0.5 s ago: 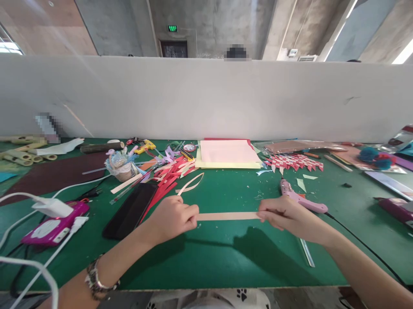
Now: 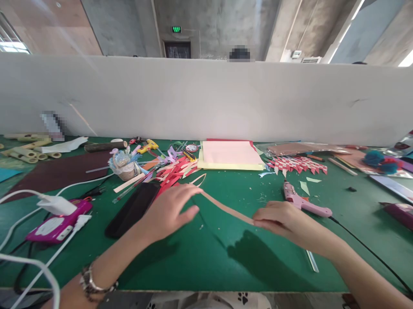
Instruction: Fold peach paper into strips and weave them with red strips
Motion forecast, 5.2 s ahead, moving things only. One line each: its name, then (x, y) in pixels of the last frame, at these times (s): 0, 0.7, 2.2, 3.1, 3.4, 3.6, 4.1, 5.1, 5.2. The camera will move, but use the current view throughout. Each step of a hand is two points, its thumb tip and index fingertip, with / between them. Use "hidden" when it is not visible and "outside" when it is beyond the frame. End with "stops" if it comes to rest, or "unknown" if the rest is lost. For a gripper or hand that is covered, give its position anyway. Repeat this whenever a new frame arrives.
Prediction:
peach paper strip: (237, 215) (225, 219) (221, 208) (221, 216) (214, 213) (211, 210) (219, 207) (214, 207) (215, 208)
left hand: (193, 206)/(198, 196) (228, 218)/(220, 232) (174, 168)/(171, 181) (214, 153)/(206, 161) (211, 152)/(208, 158) (218, 152)/(214, 154) (220, 148)/(215, 155) stops
right hand: (258, 221)/(262, 232) (235, 214)/(234, 222) (237, 218)/(241, 230) (212, 171)/(215, 173) (206, 164)/(210, 164) (209, 162)/(210, 161) (214, 156)/(219, 158) (216, 154)/(217, 160) (216, 154)/(217, 160)

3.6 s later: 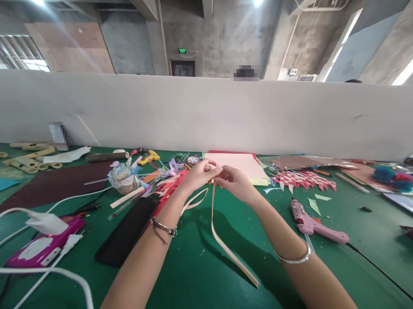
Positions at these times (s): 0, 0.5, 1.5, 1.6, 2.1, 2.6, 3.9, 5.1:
peach paper strip: (216, 235) (226, 233) (220, 234) (221, 234) (227, 234) (203, 235) (204, 240) (211, 232)
left hand: (223, 169)/(219, 170) (226, 165)/(220, 172) (227, 166)/(221, 173) (227, 166)/(221, 173) (224, 164)/(222, 171) (227, 164)/(223, 178) (227, 163)/(219, 178) (221, 160)/(216, 175)
right hand: (214, 179)/(214, 178) (219, 173)/(225, 175) (221, 172)/(223, 177) (222, 171)/(223, 178) (224, 170)/(224, 177) (227, 164)/(232, 179) (227, 169)/(231, 181) (225, 170)/(230, 182)

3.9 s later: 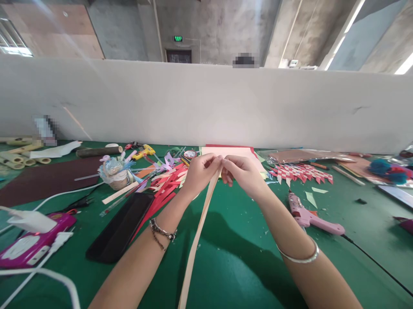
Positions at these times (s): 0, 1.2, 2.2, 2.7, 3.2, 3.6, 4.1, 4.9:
peach paper strip: (197, 238) (205, 228) (209, 230) (220, 229) (221, 211) (221, 216) (217, 188) (215, 188)
left hand: (222, 156)/(214, 172) (215, 152)/(211, 169) (216, 154)/(212, 171) (222, 157)/(218, 173) (221, 153)/(217, 171) (222, 158)/(219, 173) (216, 152)/(213, 168) (215, 152)/(210, 168)

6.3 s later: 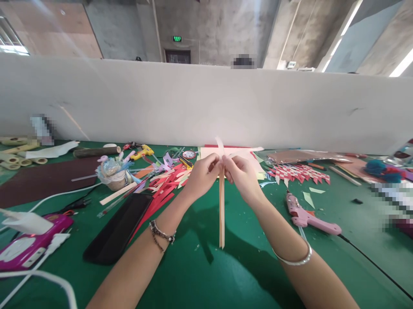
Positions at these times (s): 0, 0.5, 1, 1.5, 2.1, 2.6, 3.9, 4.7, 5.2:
peach paper strip: (221, 180) (218, 167) (216, 175) (210, 165) (216, 168) (219, 161) (214, 154) (209, 147) (216, 155)
left hand: (224, 161)/(219, 172) (222, 154)/(219, 164) (221, 158)/(212, 173) (217, 152)/(212, 165) (219, 156)/(207, 172) (223, 160)/(213, 172) (218, 156)/(210, 173) (217, 155)/(209, 171) (220, 159)/(211, 174)

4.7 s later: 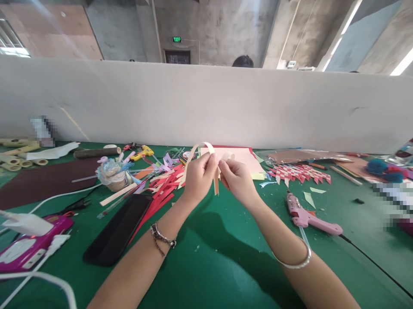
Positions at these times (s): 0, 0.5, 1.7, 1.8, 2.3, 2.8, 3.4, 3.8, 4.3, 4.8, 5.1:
peach paper strip: (208, 148) (215, 156) (216, 157) (217, 156) (213, 152) (213, 152) (214, 152) (208, 152) (200, 159) (212, 173) (213, 178)
narrow peach paper strip: (227, 156) (226, 155) (228, 157) (230, 156) (227, 155) (224, 155) (227, 156) (229, 160) (211, 180) stops
left hand: (216, 155)/(209, 172) (220, 160)/(211, 175) (222, 159)/(213, 174) (223, 161)/(214, 174) (219, 158)/(214, 175) (219, 160)/(214, 175) (220, 158)/(215, 176) (213, 155)/(210, 172) (203, 146)/(205, 158) (216, 173)/(214, 185) (218, 173)/(217, 187)
right hand: (219, 159)/(227, 177) (221, 158)/(228, 174) (226, 157)/(231, 174) (227, 156)/(231, 173) (225, 158)/(229, 177) (222, 160)/(227, 176) (224, 159)/(228, 177) (220, 161)/(225, 180) (229, 165)/(232, 166) (220, 169)/(216, 176) (232, 157)/(232, 157)

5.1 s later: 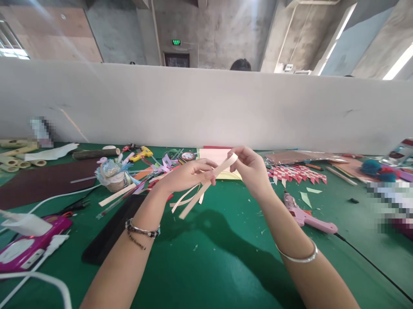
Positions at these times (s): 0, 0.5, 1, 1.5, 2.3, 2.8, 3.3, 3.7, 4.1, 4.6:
peach paper strip: (212, 178) (219, 161) (216, 161) (213, 171) (213, 168) (214, 169) (216, 169) (215, 164) stops
left hand: (216, 173)/(216, 186) (206, 166)/(204, 178) (197, 163)/(193, 172) (209, 170)/(203, 178) (209, 165)/(212, 159) (217, 166)/(216, 165) (218, 166)/(215, 172) (214, 162)/(213, 167) (213, 164)/(214, 168) (210, 161)/(212, 165)
right hand: (230, 157)/(230, 157) (238, 159)/(238, 162) (235, 160)/(241, 162) (221, 175)/(216, 159) (218, 171)/(224, 178) (216, 169)/(235, 180) (217, 174)/(222, 173) (219, 167)/(222, 176) (218, 167)/(225, 178) (218, 168)/(220, 175)

